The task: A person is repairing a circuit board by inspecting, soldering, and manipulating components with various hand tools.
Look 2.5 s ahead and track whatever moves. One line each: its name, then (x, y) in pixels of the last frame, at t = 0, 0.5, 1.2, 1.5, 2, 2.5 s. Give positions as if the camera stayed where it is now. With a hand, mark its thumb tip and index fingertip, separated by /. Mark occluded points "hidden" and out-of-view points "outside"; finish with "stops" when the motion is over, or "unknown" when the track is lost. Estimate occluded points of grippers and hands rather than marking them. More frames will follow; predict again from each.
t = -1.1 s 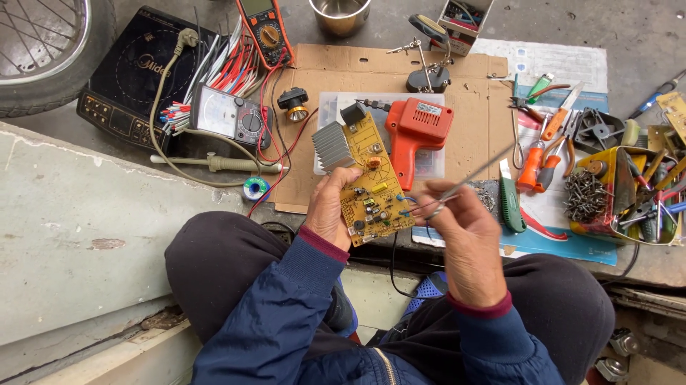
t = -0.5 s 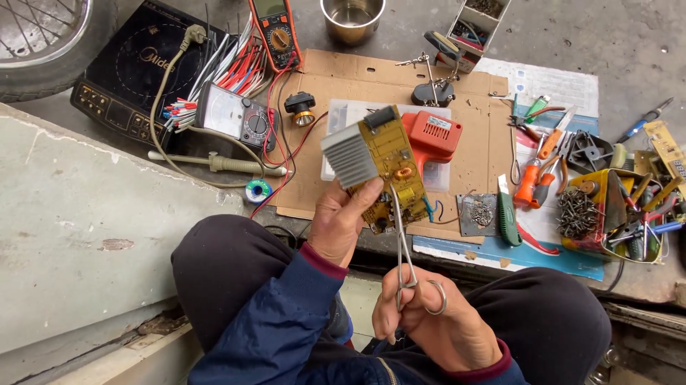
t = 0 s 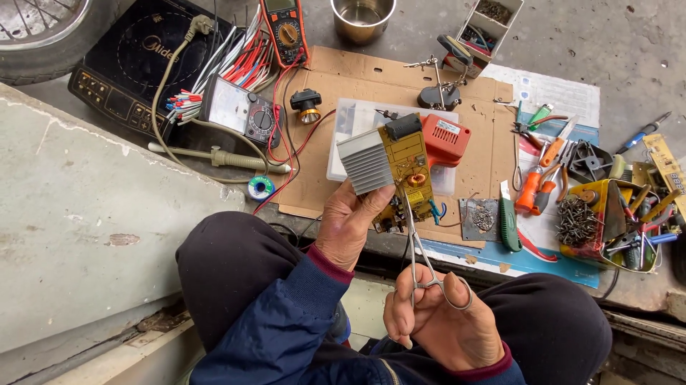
yellow circuit board with heatsink: (390, 171) (391, 171) (391, 173) (386, 175) (384, 179) (380, 183)
right hand: (451, 273)/(402, 294) (458, 271)/(404, 290) (449, 265)/(401, 288) (445, 260)/(398, 284) (434, 262)/(383, 284) (433, 264)/(382, 286)

